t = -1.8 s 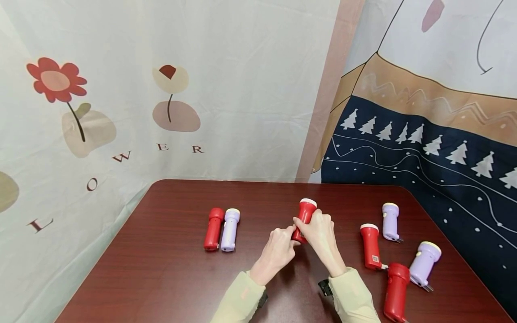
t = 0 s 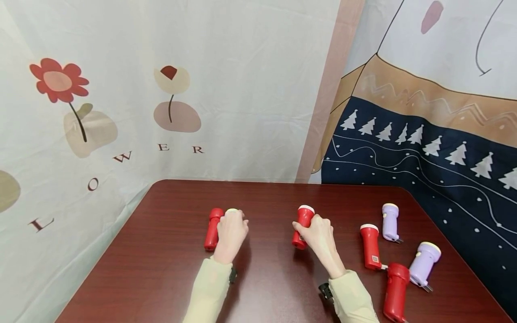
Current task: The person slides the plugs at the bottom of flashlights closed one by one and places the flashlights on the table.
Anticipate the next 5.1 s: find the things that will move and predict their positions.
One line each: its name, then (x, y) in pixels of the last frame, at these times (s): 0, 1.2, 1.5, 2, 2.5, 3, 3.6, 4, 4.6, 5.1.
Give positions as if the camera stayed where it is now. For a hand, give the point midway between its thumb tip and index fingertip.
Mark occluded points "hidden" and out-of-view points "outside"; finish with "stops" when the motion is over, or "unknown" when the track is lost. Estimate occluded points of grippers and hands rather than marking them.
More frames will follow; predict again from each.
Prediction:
red flashlight with white rim: (303, 227) (251, 231) (248, 230) stops
left hand: (238, 223) (224, 226) stops
right hand: (295, 226) (241, 231) (237, 229) (237, 229) (239, 229) (249, 227) (306, 220) (343, 225) (359, 237) (366, 241)

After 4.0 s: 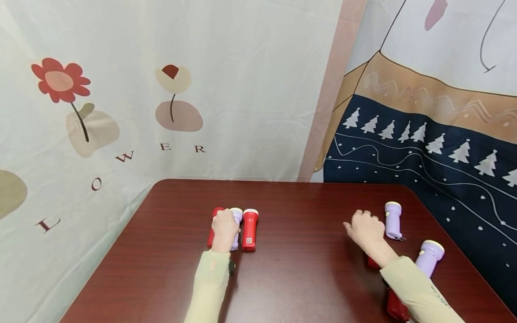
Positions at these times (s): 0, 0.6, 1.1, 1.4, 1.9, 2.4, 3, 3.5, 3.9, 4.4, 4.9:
red flashlight with white rim: (373, 251) (373, 251) (375, 245) (375, 244) (370, 234) (356, 226) (337, 225) (328, 226) (321, 226) (316, 224) (313, 222)
left hand: (227, 224) (227, 224) (227, 224) (227, 224) (227, 224) (227, 224) (228, 227) (233, 221) (269, 223) (301, 236) (305, 237)
right hand: (346, 224) (362, 235) (369, 240) (367, 240) (364, 230) (350, 223) (330, 223) (320, 225) (313, 222) (308, 220) (306, 220)

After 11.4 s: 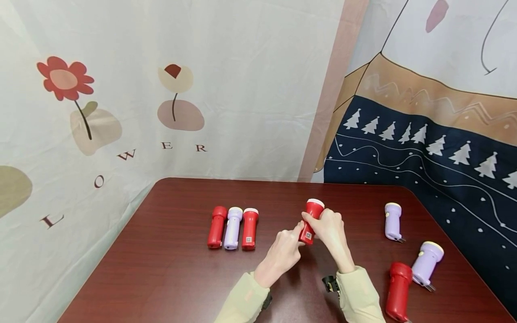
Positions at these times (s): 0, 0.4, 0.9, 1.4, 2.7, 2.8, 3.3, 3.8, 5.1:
red flashlight with white rim: (311, 222) (311, 223) (314, 225) (313, 228) (271, 229) (269, 229) (265, 229) stops
left hand: (296, 234) (298, 237) (276, 227) (245, 226) stops
right hand: (304, 218) (304, 220) (307, 222) (305, 224) (261, 224) (260, 225) (255, 226) (254, 226) (284, 213)

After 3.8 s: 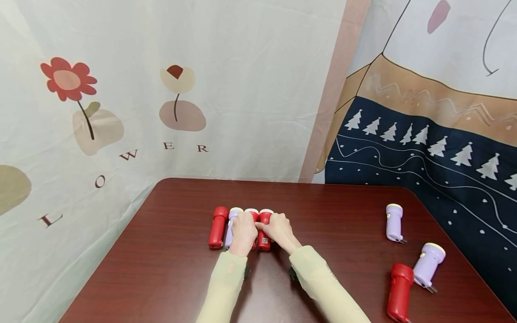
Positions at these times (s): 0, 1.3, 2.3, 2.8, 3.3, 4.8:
lavender flashlight: (393, 223) (393, 223) (393, 223) (394, 222) (393, 223) (346, 206)
right hand: (255, 226) (285, 214) (385, 212) (386, 219) (387, 221) (338, 205)

